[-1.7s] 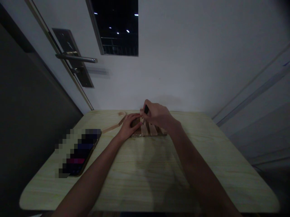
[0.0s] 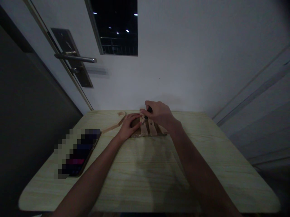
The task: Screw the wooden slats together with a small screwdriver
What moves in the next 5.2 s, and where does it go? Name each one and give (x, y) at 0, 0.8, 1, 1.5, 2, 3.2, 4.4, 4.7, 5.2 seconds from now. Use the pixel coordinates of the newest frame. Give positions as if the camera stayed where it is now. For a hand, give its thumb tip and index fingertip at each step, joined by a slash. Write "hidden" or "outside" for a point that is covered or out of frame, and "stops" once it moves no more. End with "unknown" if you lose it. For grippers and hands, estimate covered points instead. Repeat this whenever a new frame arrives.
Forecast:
right hand: (142, 110)/(147, 111) (140, 112)/(143, 112) (140, 111)/(144, 112) (149, 116)/(144, 112) (139, 114)/(145, 113) (140, 113)/(144, 111) (141, 107)/(142, 112) (143, 110)/(143, 111) (139, 110)/(143, 110)

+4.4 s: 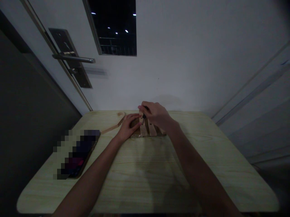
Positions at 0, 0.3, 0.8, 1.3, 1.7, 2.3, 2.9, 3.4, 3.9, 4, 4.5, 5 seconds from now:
right hand: (140, 107)/(142, 112) (142, 110)/(142, 111) (139, 110)/(143, 110) (139, 110)/(142, 111) (142, 109)/(143, 105) (139, 112)/(138, 108) (143, 110)/(140, 108) (137, 112)/(140, 111) (145, 106)/(141, 107) (145, 106)/(141, 107) (139, 108)/(142, 109) (134, 110)/(142, 115)

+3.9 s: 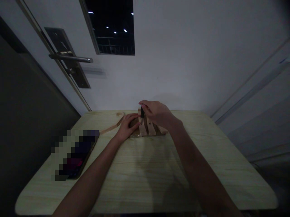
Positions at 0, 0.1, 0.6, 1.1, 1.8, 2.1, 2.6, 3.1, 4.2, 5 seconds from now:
right hand: (143, 106)/(140, 106) (144, 106)/(140, 107) (137, 108)/(141, 109) (133, 110)/(140, 115) (141, 107)/(137, 109) (142, 106)/(138, 107) (138, 109)/(137, 110) (136, 111)/(144, 108) (137, 109)/(138, 109) (139, 112)/(142, 110)

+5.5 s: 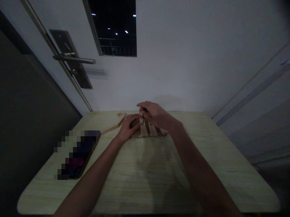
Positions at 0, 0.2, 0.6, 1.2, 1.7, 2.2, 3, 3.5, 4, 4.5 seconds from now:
right hand: (144, 112)/(137, 109) (143, 112)/(135, 109) (141, 110)/(140, 111) (141, 113)/(138, 113) (143, 115)/(142, 113) (142, 115)/(142, 115) (139, 114)/(142, 114) (143, 113)/(139, 113) (140, 111)/(143, 111) (143, 111)/(143, 112)

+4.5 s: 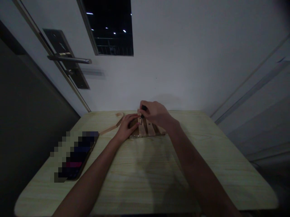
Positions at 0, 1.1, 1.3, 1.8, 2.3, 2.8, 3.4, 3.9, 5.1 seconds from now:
right hand: (140, 111)/(141, 112) (140, 115)/(139, 110) (140, 114)/(141, 111) (143, 111)/(139, 107) (139, 113)/(142, 110) (141, 114)/(140, 109) (138, 109)/(142, 109) (138, 108)/(137, 112) (144, 118)/(140, 113)

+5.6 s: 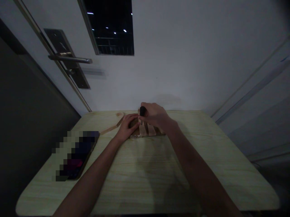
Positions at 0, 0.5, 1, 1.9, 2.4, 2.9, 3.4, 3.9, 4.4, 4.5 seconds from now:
right hand: (140, 117)/(142, 113) (140, 116)/(141, 111) (144, 109)/(138, 102) (139, 108)/(141, 109) (142, 112)/(144, 112) (138, 112)/(139, 106) (142, 113)/(138, 112) (137, 110)/(138, 110) (143, 114)/(139, 111) (142, 114)/(141, 111)

